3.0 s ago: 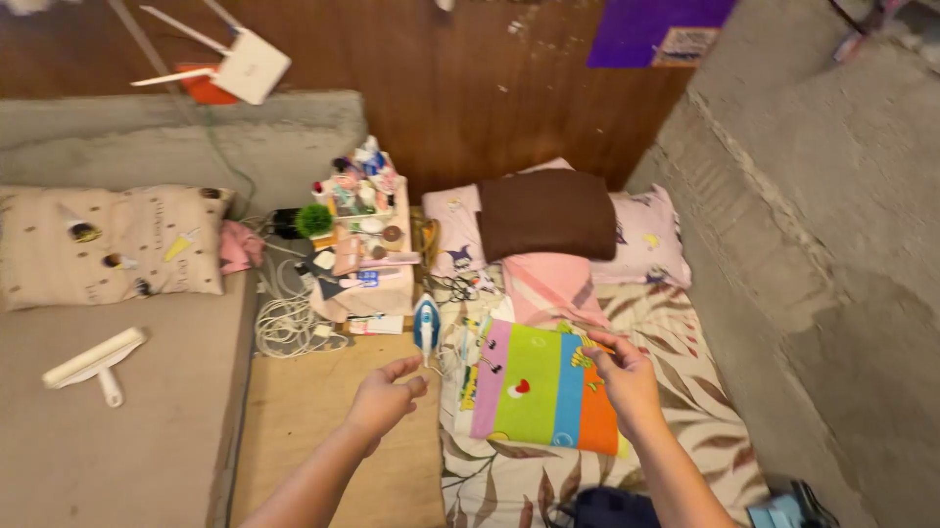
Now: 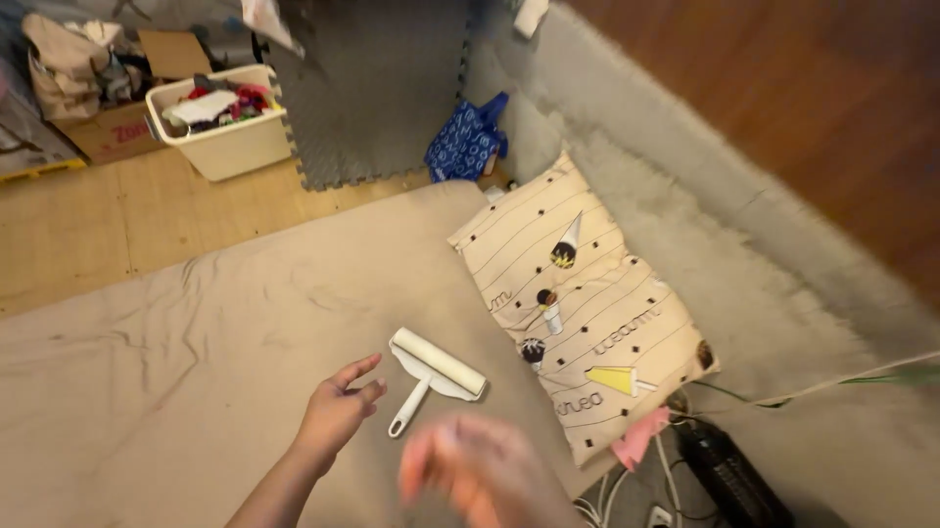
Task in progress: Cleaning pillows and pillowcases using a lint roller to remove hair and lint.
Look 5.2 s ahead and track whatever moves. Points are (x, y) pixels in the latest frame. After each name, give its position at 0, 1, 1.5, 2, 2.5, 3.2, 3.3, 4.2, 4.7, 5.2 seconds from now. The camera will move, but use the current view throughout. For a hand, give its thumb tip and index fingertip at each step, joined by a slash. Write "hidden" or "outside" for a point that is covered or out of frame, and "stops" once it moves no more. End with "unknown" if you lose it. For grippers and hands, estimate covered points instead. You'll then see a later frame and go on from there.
white lint roller: (433, 371) (418, 382) (491, 353) (565, 356) (587, 344) (461, 338) (443, 340) (397, 360) (392, 396) (394, 411)
beige ice-cream print pillow: (583, 305) (583, 305) (583, 305) (583, 305) (593, 317) (368, 355) (364, 366) (374, 378) stops
left hand: (385, 385)/(378, 358) (408, 428)/(394, 413) (481, 431)/(469, 409) (515, 416)/(527, 414) (561, 377)/(571, 376) (229, 432)/(207, 432) (274, 426)/(224, 416) (356, 419)/(337, 384) (360, 437)/(350, 401) (389, 425)/(378, 387)
right hand: (442, 474)/(423, 476) (451, 402)/(446, 401) (468, 395)/(476, 390) (540, 388)/(542, 391) (559, 382)/(558, 381) (457, 379)/(458, 376) (442, 379)/(442, 377) (407, 386)/(413, 376) (403, 415)/(406, 398) (416, 394)/(412, 383)

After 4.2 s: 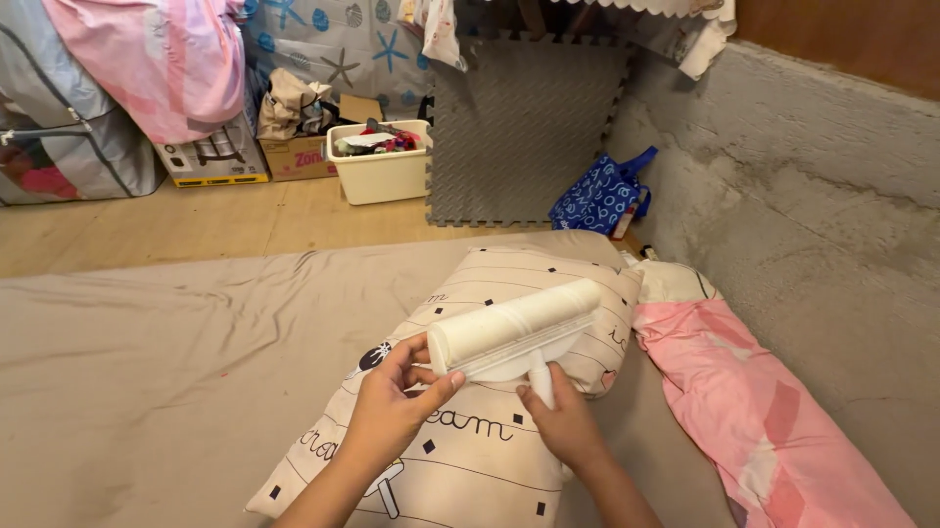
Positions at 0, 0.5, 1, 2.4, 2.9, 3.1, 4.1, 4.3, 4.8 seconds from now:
white lint roller: (520, 336) (506, 381) (508, 389) (429, 355) (411, 332) (413, 346) (412, 344) stops
left hand: (460, 384)/(445, 341) (461, 404)/(459, 353) (499, 407)/(493, 357) (418, 377)/(411, 340) (372, 349)/(379, 313) (382, 359)/(387, 327) (389, 358)/(391, 323) stops
right hand: (521, 387)/(528, 382) (507, 428)/(511, 412) (540, 381)/(536, 366) (435, 358)/(433, 322) (417, 361)/(430, 313) (423, 371)/(432, 326) (412, 358)/(424, 318) (408, 360)/(421, 326) (411, 366)/(422, 334)

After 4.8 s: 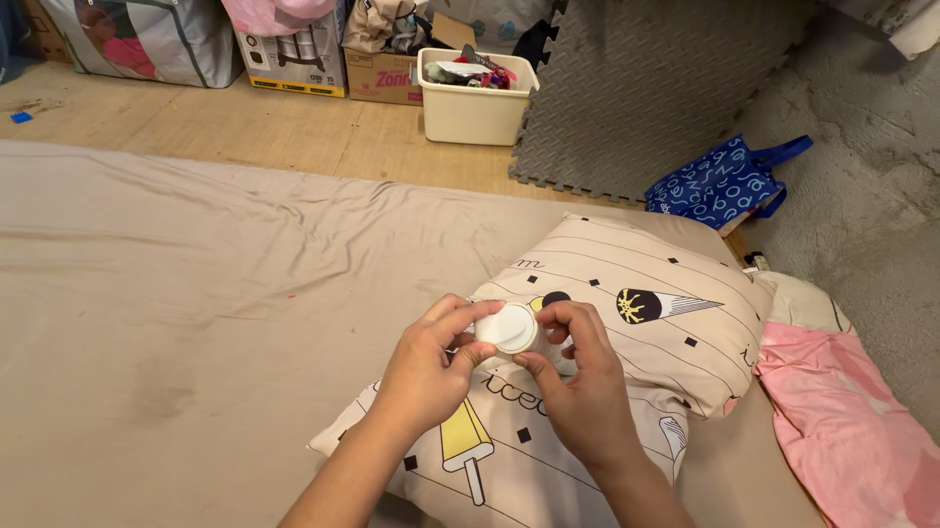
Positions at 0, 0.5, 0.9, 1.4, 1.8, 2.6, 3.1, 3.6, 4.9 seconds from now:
white lint roller: (515, 334) (529, 339) (512, 342) (505, 340) (510, 342) (522, 359) (501, 357) (509, 363) (513, 349)
white adhesive lint sheet: hidden hidden hidden hidden (536, 321) (564, 321) (535, 338) (562, 338) (586, 363)
left hand: (492, 348)/(503, 307) (488, 354)/(504, 308) (486, 353)/(503, 309) (485, 345)/(497, 309) (485, 344)/(495, 303) (472, 332)/(482, 289) (470, 334)/(479, 292) (465, 320)/(467, 278) (452, 311)/(460, 272)
right hand: (518, 358)/(539, 322) (512, 363)/(538, 334) (507, 360)/(534, 336) (525, 350)/(543, 317) (541, 336)/(542, 327) (630, 318)/(624, 312) (537, 361)/(547, 334) (601, 354)/(598, 333) (605, 377)/(606, 368)

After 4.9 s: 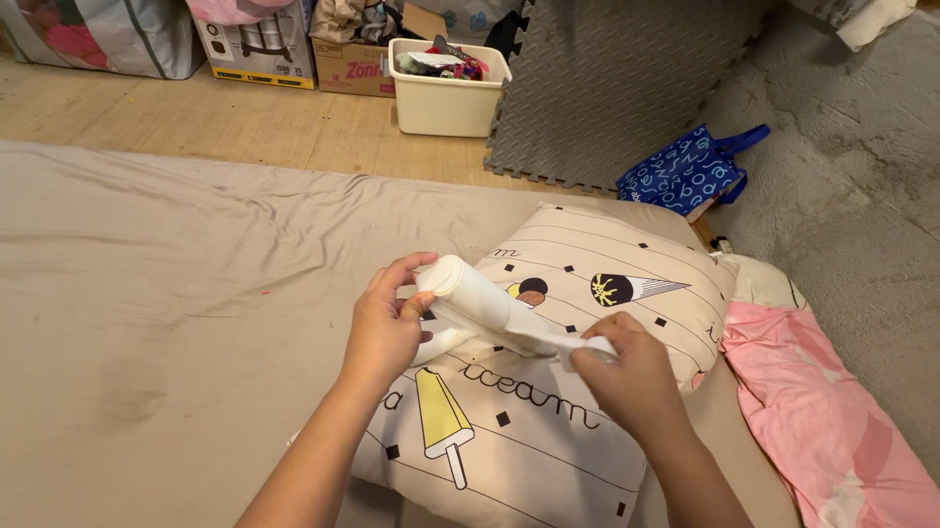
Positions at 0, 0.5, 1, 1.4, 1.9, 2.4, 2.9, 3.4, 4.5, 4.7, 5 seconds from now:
white lint roller: (482, 307) (491, 310) (491, 314) (497, 325) (470, 404) (465, 465) stops
white adhesive lint sheet: (561, 342) (582, 354) (636, 376) (629, 271) (514, 295) (474, 311) (504, 379) (509, 404) (535, 365) (516, 348) (520, 356)
left hand: (430, 295)/(437, 257) (430, 294)/(434, 256) (432, 295)/(429, 252) (439, 333)/(442, 263) (402, 464)/(429, 350) (450, 318)/(454, 308) (494, 363)/(497, 315) (480, 329)/(495, 322) (502, 345)/(520, 344) (506, 356)/(513, 336) (496, 352)/(504, 339)
right hand: (579, 353)/(580, 345) (596, 326)/(604, 335) (722, 293)/(708, 294) (775, 294)/(752, 283) (599, 325)/(582, 290) (547, 338)/(539, 316) (523, 365)/(510, 345) (560, 344)/(533, 336) (551, 349)/(535, 334) (564, 326)/(537, 303) (538, 360)/(527, 339)

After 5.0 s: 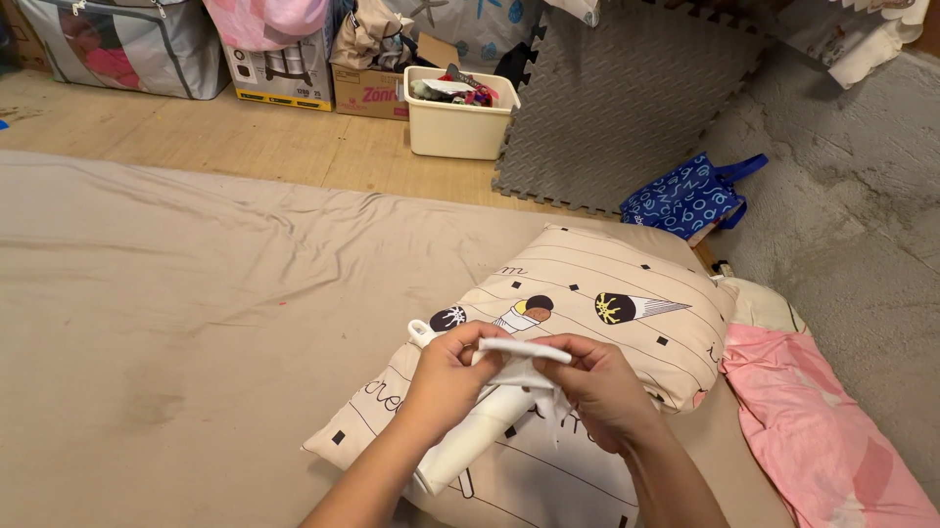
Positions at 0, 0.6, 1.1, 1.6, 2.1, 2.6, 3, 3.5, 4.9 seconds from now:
white lint roller: (479, 428) (479, 428) (479, 428) (479, 428) (479, 428) (479, 428) (479, 428) (479, 428) (519, 377)
white adhesive lint sheet: (524, 362) (511, 345) (532, 358) (509, 345) (520, 346) (518, 357) (514, 358) (514, 357) (516, 199)
left hand: (502, 358)/(510, 345) (502, 344)/(495, 340) (523, 342)/(531, 331) (509, 340)/(501, 336) (510, 350)/(510, 338) (500, 349)/(506, 348) (513, 356)/(512, 360) (512, 371)/(517, 352) (498, 431)/(484, 397)
right hand: (542, 367)/(531, 348) (545, 348)/(529, 326) (554, 339)/(550, 340) (526, 338)/(508, 329) (534, 348)/(525, 344) (523, 361)/(521, 348) (517, 365)/(517, 361) (524, 366)/(517, 355) (555, 412)/(555, 412)

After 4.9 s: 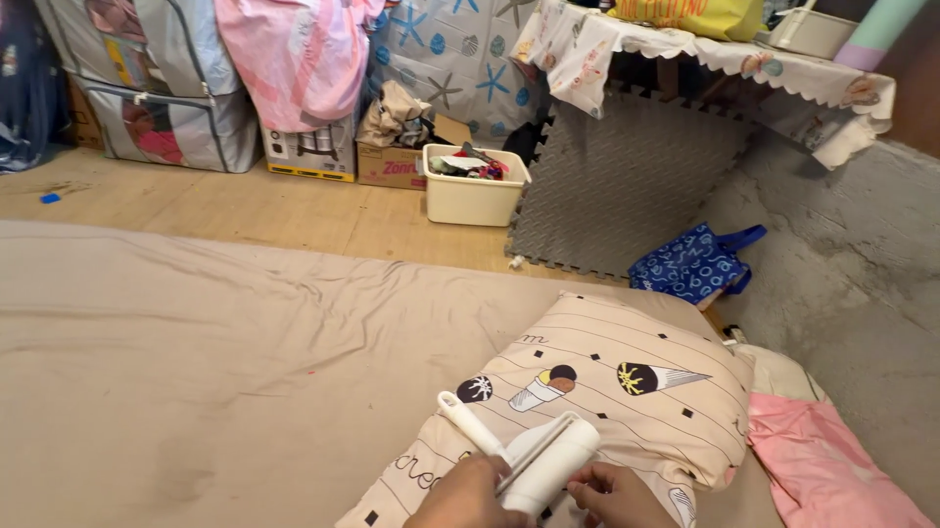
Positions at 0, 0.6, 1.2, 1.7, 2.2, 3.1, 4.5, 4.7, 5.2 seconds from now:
white lint roller: (539, 462) (509, 495) (589, 373) (629, 445) (610, 412) (596, 315) (722, 416) (675, 363) (601, 306)
left hand: (515, 513)/(500, 475) (455, 473)/(496, 445) (562, 439)/(555, 418) outside/(579, 511) outside/(580, 499) (571, 422)/(540, 382) (632, 449)/(598, 383) (624, 456)/(589, 384) (620, 460)/(584, 387)
right hand: (571, 490)/(571, 489) (607, 514)/(605, 516) (560, 468)/(563, 439) (620, 477)/(615, 487) (601, 451)/(608, 444) (597, 358)/(598, 360) (765, 440)/(749, 426) (703, 387)/(692, 376) (619, 328)/(613, 323)

